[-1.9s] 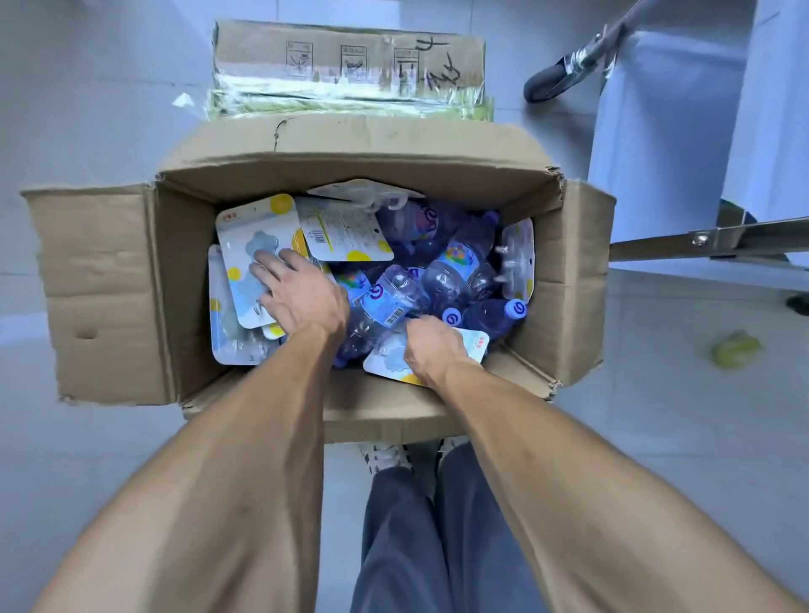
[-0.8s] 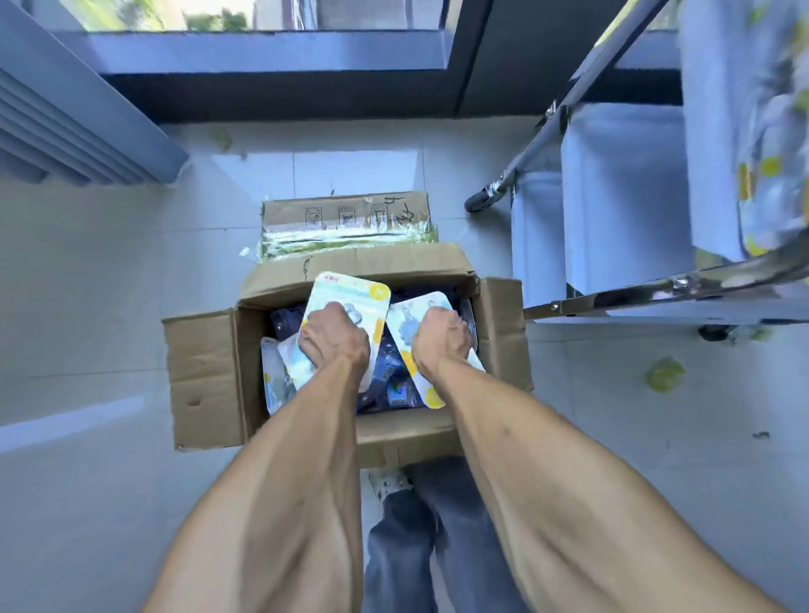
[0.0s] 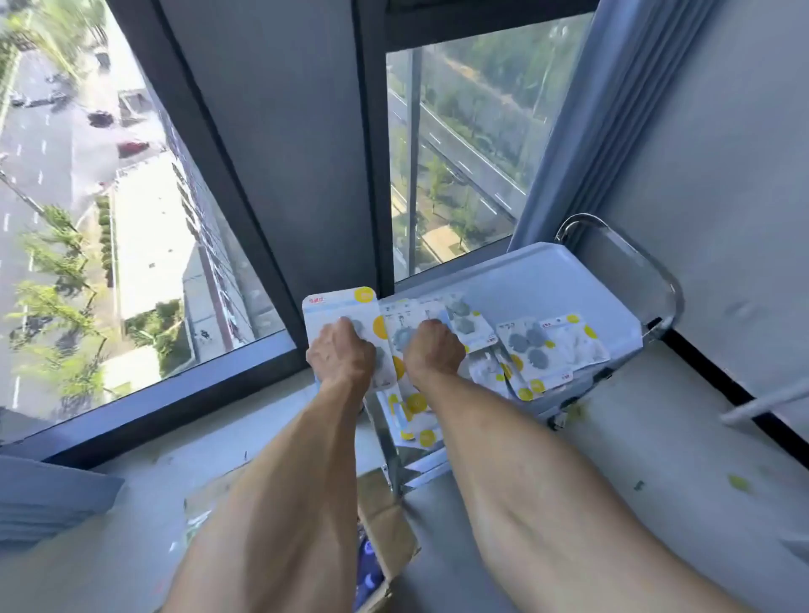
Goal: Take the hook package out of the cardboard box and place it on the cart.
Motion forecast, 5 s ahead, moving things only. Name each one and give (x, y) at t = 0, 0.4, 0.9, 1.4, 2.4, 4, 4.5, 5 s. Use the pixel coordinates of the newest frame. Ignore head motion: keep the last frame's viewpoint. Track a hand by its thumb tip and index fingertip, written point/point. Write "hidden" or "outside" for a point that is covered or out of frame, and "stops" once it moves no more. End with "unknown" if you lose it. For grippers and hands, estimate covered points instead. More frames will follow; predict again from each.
hook package with grey rose-shaped hooks: (348, 336) (501, 270) (506, 271) (507, 275) (466, 323) hidden hidden hidden
hook package with round grey hooks: (417, 339) (544, 274) (548, 275) (545, 277) (504, 317) hidden hidden hidden
hook package with white hooks: (271, 558) (271, 558) (271, 558) (271, 558) (271, 558) (271, 558) (270, 553) (256, 588)
hook package with white hooks: hidden hidden hidden hidden hidden (273, 535) (269, 545) (265, 556)
left hand: (353, 344)/(350, 339) (506, 288)/(495, 285) (503, 286)/(495, 284) (487, 290)/(482, 289) (259, 535)/(257, 542) (247, 574)/(250, 573) (263, 562)/(258, 563) outside
right hand: (430, 338)/(430, 333) (544, 276)/(542, 277) (544, 279)/(546, 276) (531, 277)/(534, 271) (319, 473)/(319, 471) (280, 530)/(288, 523) unknown

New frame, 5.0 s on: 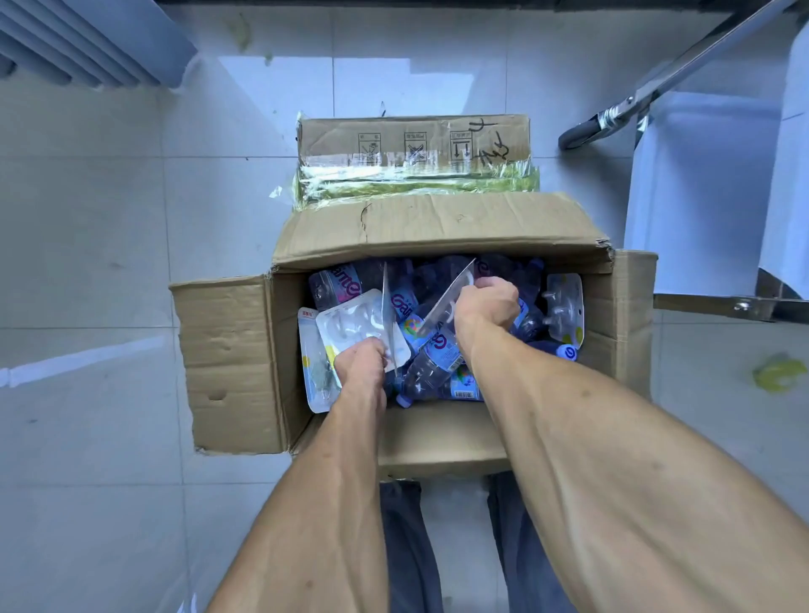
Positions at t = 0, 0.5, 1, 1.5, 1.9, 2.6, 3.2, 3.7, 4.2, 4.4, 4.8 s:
hook package with white hooks: (387, 316) (391, 355) (377, 359) (382, 363) (406, 365) (408, 357) (388, 331) (413, 302) (400, 314) (391, 314) (419, 323)
hook package with white hooks: (447, 297) (449, 317) (463, 299) (467, 278) (464, 278) (473, 281) (492, 286) (483, 351) (490, 337) (488, 335) (491, 320)
left hand: (385, 359)/(382, 354) (381, 373)/(380, 359) (392, 359)/(370, 363) (376, 366)/(383, 351) (392, 353)/(411, 339) (408, 356)/(401, 366) (389, 340)/(377, 326) (395, 340)/(399, 314) (397, 310)/(398, 300) (389, 314)/(384, 311) (422, 312)/(410, 324)
right hand: (475, 291)/(471, 283) (476, 317)/(478, 307) (496, 300)/(489, 287) (481, 301)/(485, 283) (471, 289)/(467, 272) (472, 291)/(473, 275) (493, 299)/(507, 291) (497, 348)/(504, 344) (503, 331)/(515, 329) (500, 330)/(510, 321) (521, 314)/(522, 300)

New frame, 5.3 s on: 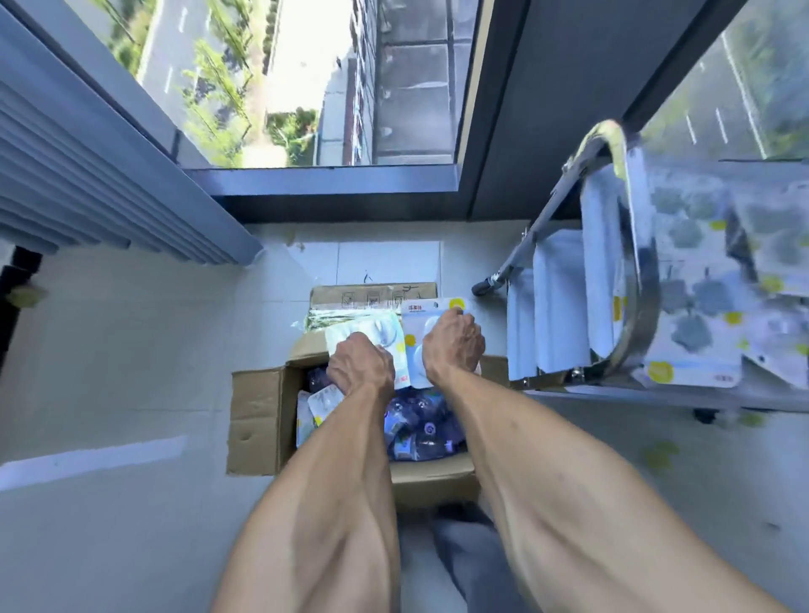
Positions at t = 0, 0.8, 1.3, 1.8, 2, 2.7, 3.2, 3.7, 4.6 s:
hook package with white hooks: (368, 351) outside outside outside outside outside stops
hook package with white hooks: (436, 339) outside outside outside outside stops
left hand: (370, 349)/(363, 356) outside/(803, 386) outside outside outside outside (539, 352)/(509, 328) (371, 448)/(356, 447) (319, 430)/(301, 426)
right hand: (451, 325)/(458, 316) outside outside outside outside outside (639, 343)/(624, 325) (434, 427)/(436, 421) (345, 418)/(348, 414)

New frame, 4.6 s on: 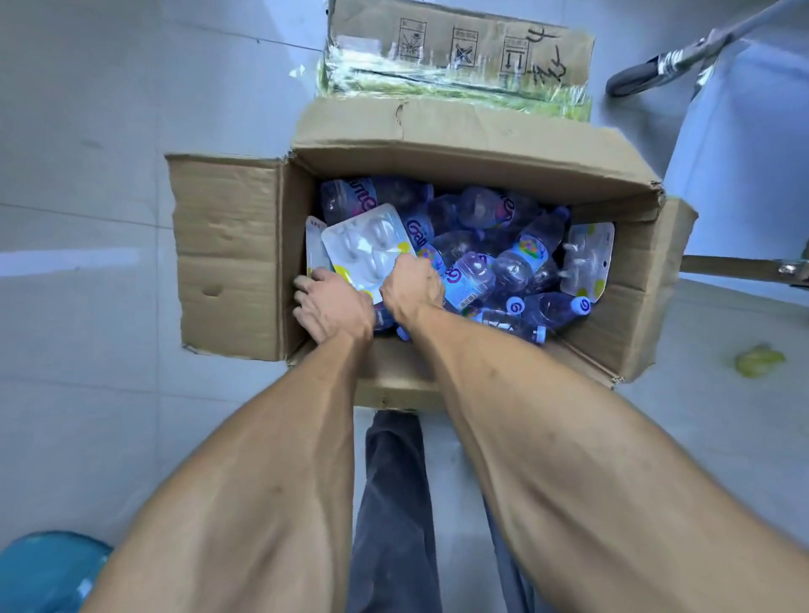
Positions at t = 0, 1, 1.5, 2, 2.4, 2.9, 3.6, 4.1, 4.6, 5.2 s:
hook package with grey-green hooks: (319, 259) (414, 260) (403, 269) (403, 275) (470, 234) hidden hidden hidden hidden outside
hook package with pale oval hooks: (370, 250) (487, 290) (495, 304) (500, 303) (549, 254) hidden hidden hidden hidden outside
left hand: (351, 294)/(317, 282) (421, 282)/(419, 271) (426, 294)/(404, 288) (414, 285)/(393, 289) (486, 243)/(464, 255) unknown
right hand: (400, 280)/(402, 273) (502, 289)/(494, 287) (523, 301)/(519, 298) (524, 304)/(535, 298) (613, 253)/(623, 238) unknown

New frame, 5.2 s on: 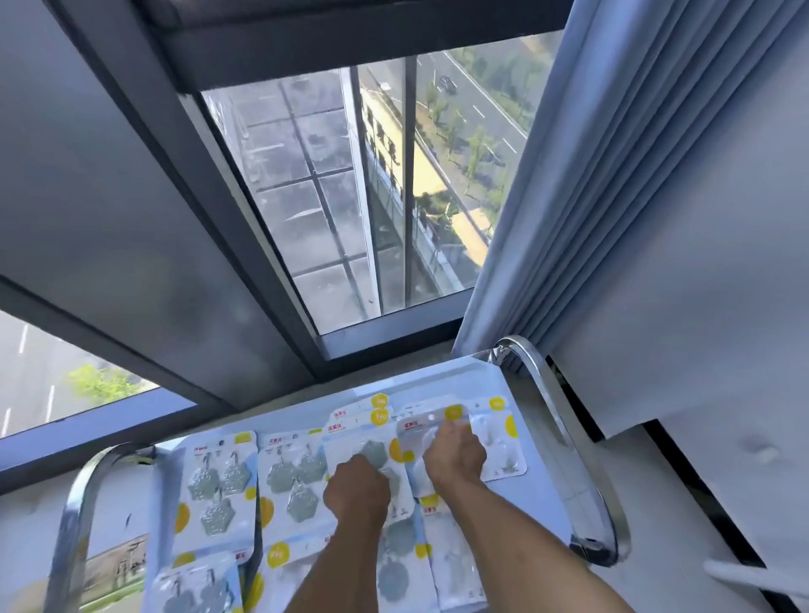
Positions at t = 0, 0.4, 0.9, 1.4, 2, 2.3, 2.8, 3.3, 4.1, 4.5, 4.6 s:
left hand: (367, 474)/(363, 469) (350, 482)/(343, 482) (318, 529)/(316, 514) outside outside outside outside outside outside outside outside
right hand: (443, 440)/(442, 429) (444, 444)/(452, 437) (424, 514)/(427, 493) outside/(387, 610) outside outside outside outside outside outside outside

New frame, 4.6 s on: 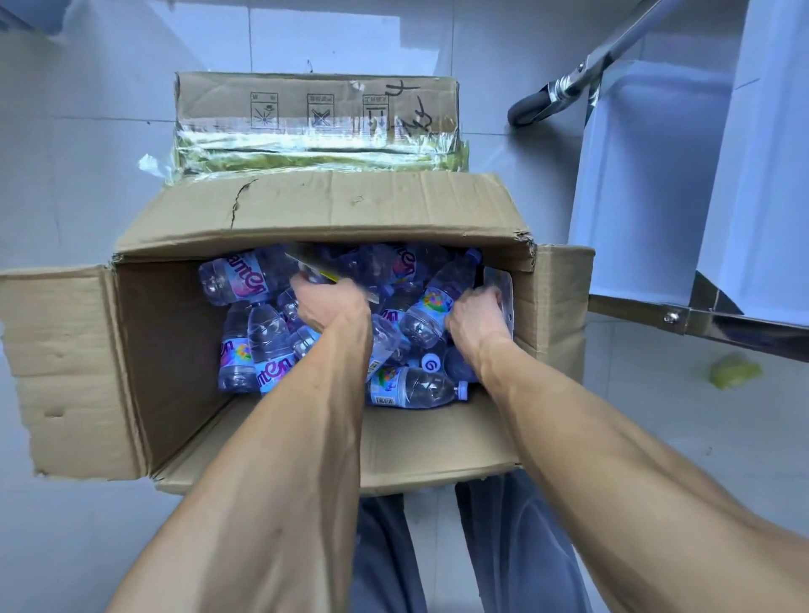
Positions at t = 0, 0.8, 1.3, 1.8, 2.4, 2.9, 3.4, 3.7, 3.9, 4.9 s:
hook package with white hooks: (332, 277) (373, 272) (377, 268) (365, 281) hidden hidden hidden hidden hidden hidden
hook package with white hooks: (498, 300) (497, 307) (502, 303) (516, 304) hidden hidden hidden hidden hidden hidden
left hand: (329, 285)/(310, 273) (342, 289)/(336, 263) (364, 268)/(352, 268) (343, 277)/(328, 289) unknown

